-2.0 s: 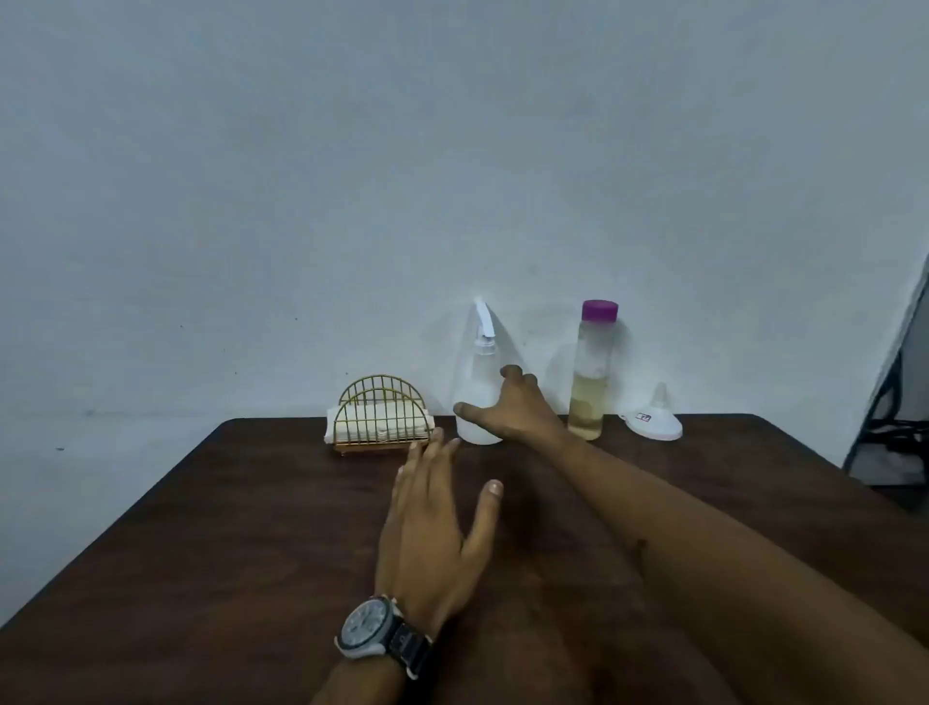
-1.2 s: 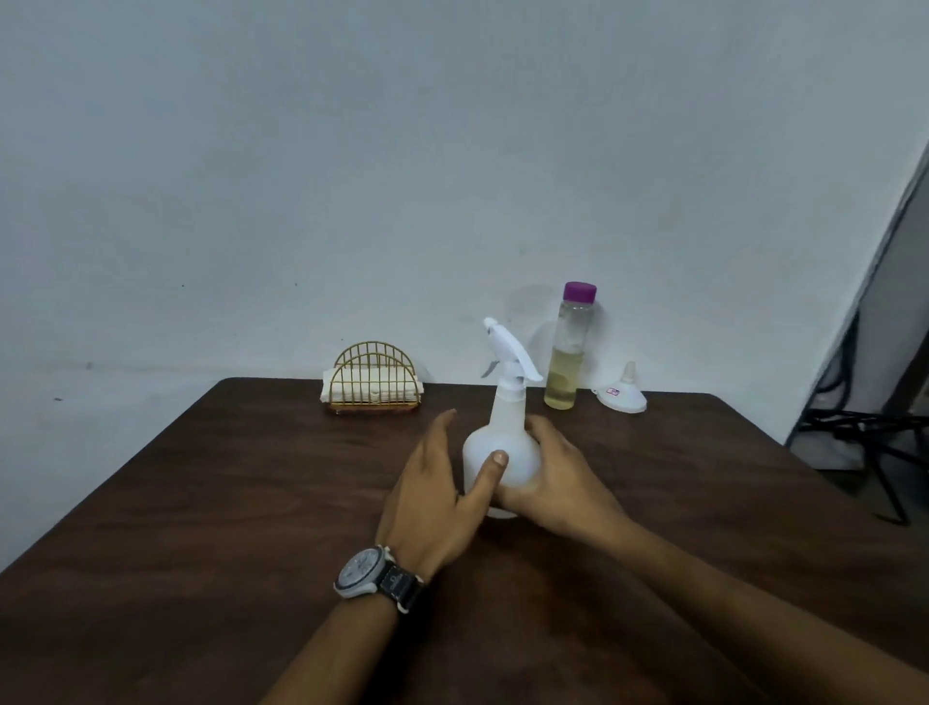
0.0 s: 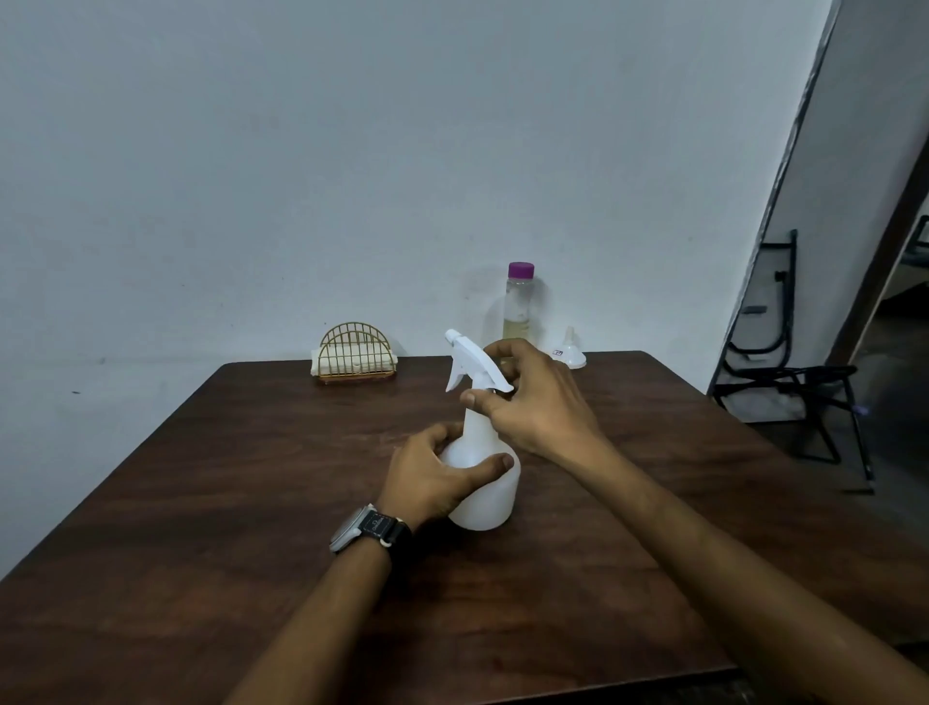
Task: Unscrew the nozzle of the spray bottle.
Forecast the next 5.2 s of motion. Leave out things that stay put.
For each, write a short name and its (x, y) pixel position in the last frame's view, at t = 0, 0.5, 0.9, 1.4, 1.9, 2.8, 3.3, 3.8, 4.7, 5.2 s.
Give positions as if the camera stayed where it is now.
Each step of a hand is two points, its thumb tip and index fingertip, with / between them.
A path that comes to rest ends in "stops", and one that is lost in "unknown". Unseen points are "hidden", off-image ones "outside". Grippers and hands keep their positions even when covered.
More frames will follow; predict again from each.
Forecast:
right hand: (464, 392)/(484, 352) (456, 408)/(502, 326) (474, 405)/(492, 343) (490, 408)/(487, 360) (482, 405)/(488, 361) (479, 404)/(491, 362) (469, 404)/(490, 361) stops

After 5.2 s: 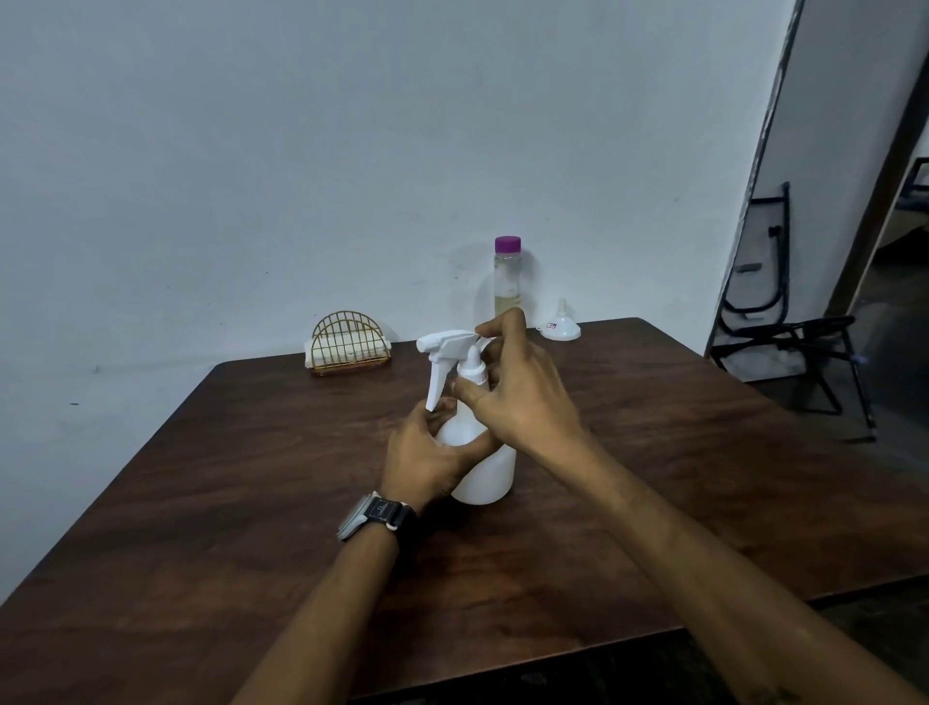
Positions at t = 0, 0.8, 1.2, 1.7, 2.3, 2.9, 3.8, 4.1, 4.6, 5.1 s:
white trigger spray nozzle with tube: (456, 347) (471, 327) (463, 333) (500, 270) (635, 243) (661, 223) (722, 201) (738, 209) (731, 202) (743, 221)
right hand: (457, 375)/(483, 333) (475, 356)/(488, 309) (467, 361)/(490, 318) (495, 301)/(534, 271) (599, 270)/(656, 266) (624, 251)/(704, 233) (675, 229)/(765, 230) (683, 235)/(770, 246) (666, 229)/(734, 243) (674, 242)/(726, 260)

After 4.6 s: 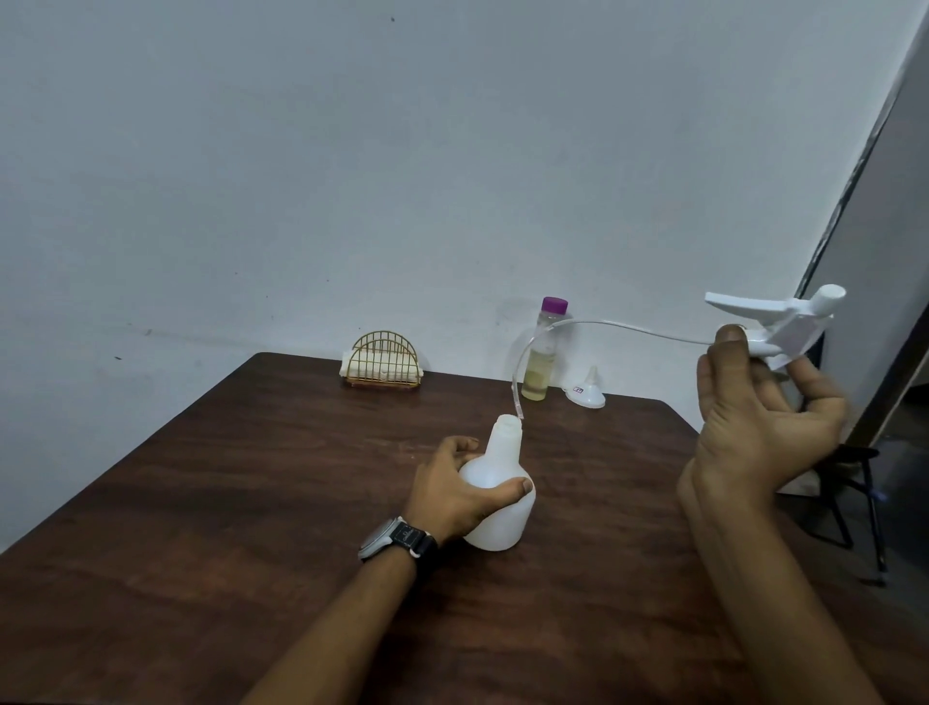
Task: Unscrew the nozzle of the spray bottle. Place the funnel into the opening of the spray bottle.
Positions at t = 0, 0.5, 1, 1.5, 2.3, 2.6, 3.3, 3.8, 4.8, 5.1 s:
white trigger spray nozzle with tube: (788, 323) (795, 341) (690, 389) (600, 456) (600, 467) stops
white plastic funnel: (586, 392) (586, 392) (586, 392) (586, 392) (586, 392) (586, 392) (584, 394) (603, 331) (525, 360) (536, 352)
left hand: (527, 479)/(475, 437) (527, 479)/(476, 437) (531, 484)/(480, 433) (526, 481)/(486, 431) (458, 393)/(472, 402) (467, 388)/(463, 400) (483, 418)/(465, 406) (461, 385)/(443, 378) (540, 389)/(471, 287) (545, 476)/(457, 355)
right hand: (725, 334)/(785, 360) (728, 345)/(773, 372) (670, 401)/(670, 408) (603, 467)/(615, 467) (602, 407)/(623, 419) (595, 387)/(600, 386) (592, 383)/(587, 375) (624, 316)/(628, 330) (498, 376)/(527, 299) (516, 343)/(549, 287)

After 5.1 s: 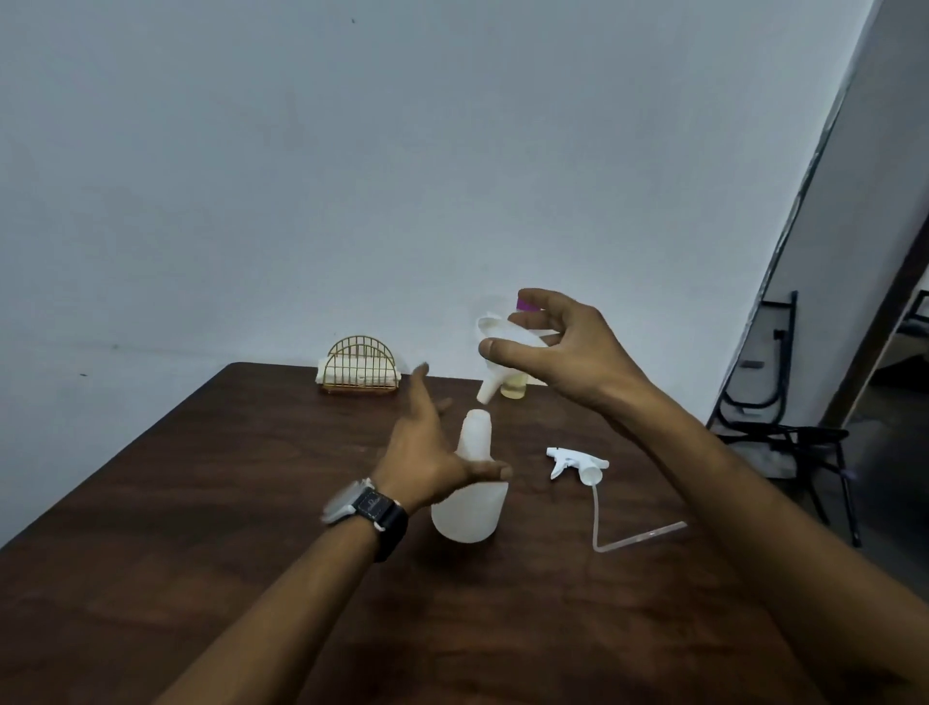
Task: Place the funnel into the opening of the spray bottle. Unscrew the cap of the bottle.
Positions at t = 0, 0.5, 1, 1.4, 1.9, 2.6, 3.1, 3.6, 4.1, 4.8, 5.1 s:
white plastic funnel: (505, 352) (491, 378) (486, 386) (485, 384) (490, 390) (482, 384) stops
clear bottle of yellow liquid: (514, 381) (514, 381) (514, 381) (514, 381) (514, 381) (514, 381) (510, 342) (509, 345) (522, 320) (634, 473) (587, 605)
purple bottle cap: (525, 305) (525, 305) (525, 305) (525, 305) (525, 305) (525, 305) (527, 303) (525, 304) (552, 277) (656, 338) (590, 414)
left hand: (518, 474)/(428, 357) (504, 494)/(425, 409) (502, 494)/(432, 416) (502, 493)/(432, 418) (512, 490)/(434, 414) (420, 421)/(407, 400) (429, 442)/(414, 414) (429, 444)/(412, 415) (418, 437)/(405, 410) (418, 505)/(412, 457) (515, 560)/(486, 495)
right hand: (483, 343)/(516, 287) (467, 380)/(497, 318) (490, 408)/(481, 347) (500, 410)/(468, 350) (486, 381)/(476, 324) (557, 336)/(558, 326) (522, 324)/(532, 298) (511, 335)/(522, 300) (530, 308)/(547, 262) (614, 389)/(660, 302) (547, 492)/(587, 387)

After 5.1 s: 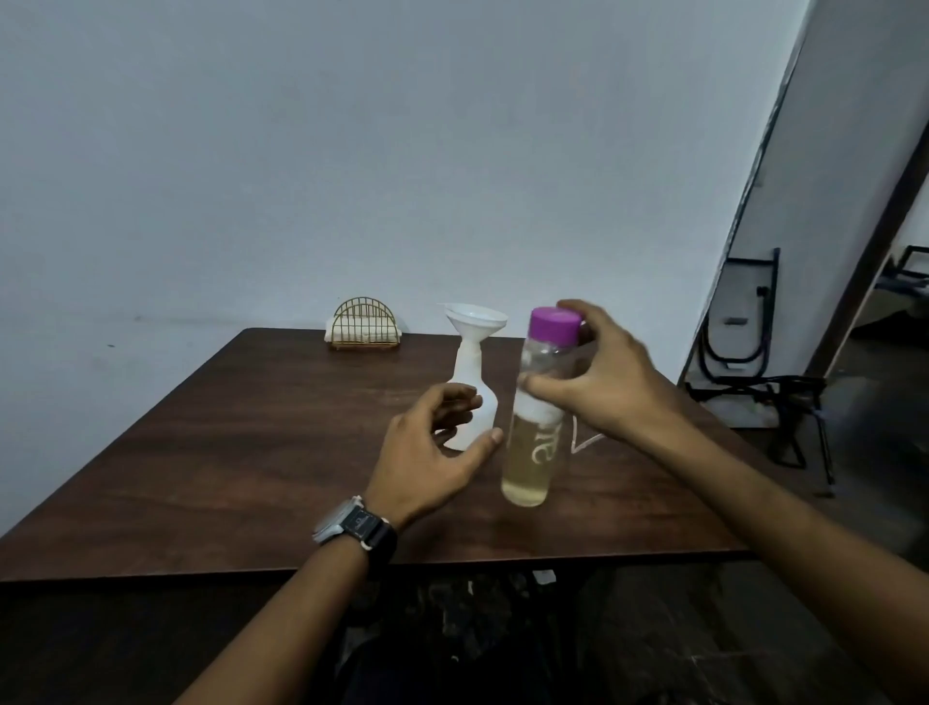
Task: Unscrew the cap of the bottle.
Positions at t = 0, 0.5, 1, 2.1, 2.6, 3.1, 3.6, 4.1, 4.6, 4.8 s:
clear bottle of yellow liquid: (539, 422) (487, 418) (470, 417) (485, 411) (489, 410) (489, 410) (482, 410) stops
purple bottle cap: (555, 326) (498, 344) (468, 337) (499, 347) (497, 340) (496, 349) (494, 345) (495, 338) stops
left hand: (499, 436)/(475, 392) (521, 445)/(492, 399) (516, 440)/(489, 410) (520, 446)/(498, 405) stops
right hand: (520, 382)/(551, 305) (467, 357)/(493, 330) (466, 330)/(498, 343) (503, 365)/(458, 367) (484, 346)/(462, 346) (464, 325)/(487, 335) (452, 327)/(446, 311) (496, 372)/(446, 350) (511, 348)/(467, 356) (474, 369)/(443, 326)

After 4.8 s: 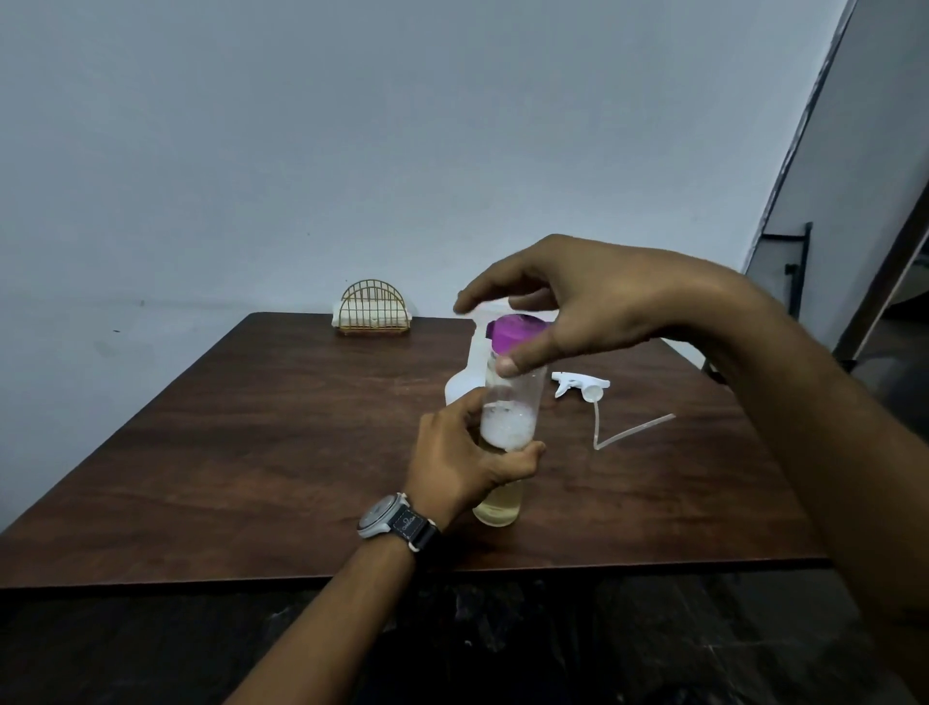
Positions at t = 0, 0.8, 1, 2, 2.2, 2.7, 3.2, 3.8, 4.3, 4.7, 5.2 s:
clear bottle of yellow liquid: (508, 436) (506, 437) (507, 438) (507, 438) (507, 439) (506, 438) (508, 437) (507, 435) (505, 426) (479, 427) (396, 365)
purple bottle cap: (517, 336) (520, 345) (520, 340) (516, 338) (520, 343) (520, 341) (519, 338) (518, 334) (557, 305) (581, 397) (548, 467)
left hand: (541, 448)/(519, 399) (540, 450)/(517, 397) (540, 450)/(517, 399) (543, 450)/(517, 397) (541, 450)/(517, 398) (540, 449)/(517, 397) (540, 449)/(515, 398) (545, 449)/(515, 396) (542, 439)/(503, 388) (518, 435)/(472, 388) (441, 384)/(382, 317)
right hand: (493, 366)/(457, 317) (478, 333)/(508, 325) (528, 353)/(481, 337) (498, 341)/(507, 335) (534, 368)/(477, 348) (539, 356)/(477, 351) (528, 348)/(476, 318) (519, 346)/(476, 311) (555, 325)/(529, 275) (573, 406)/(595, 388) (533, 489)/(555, 458)

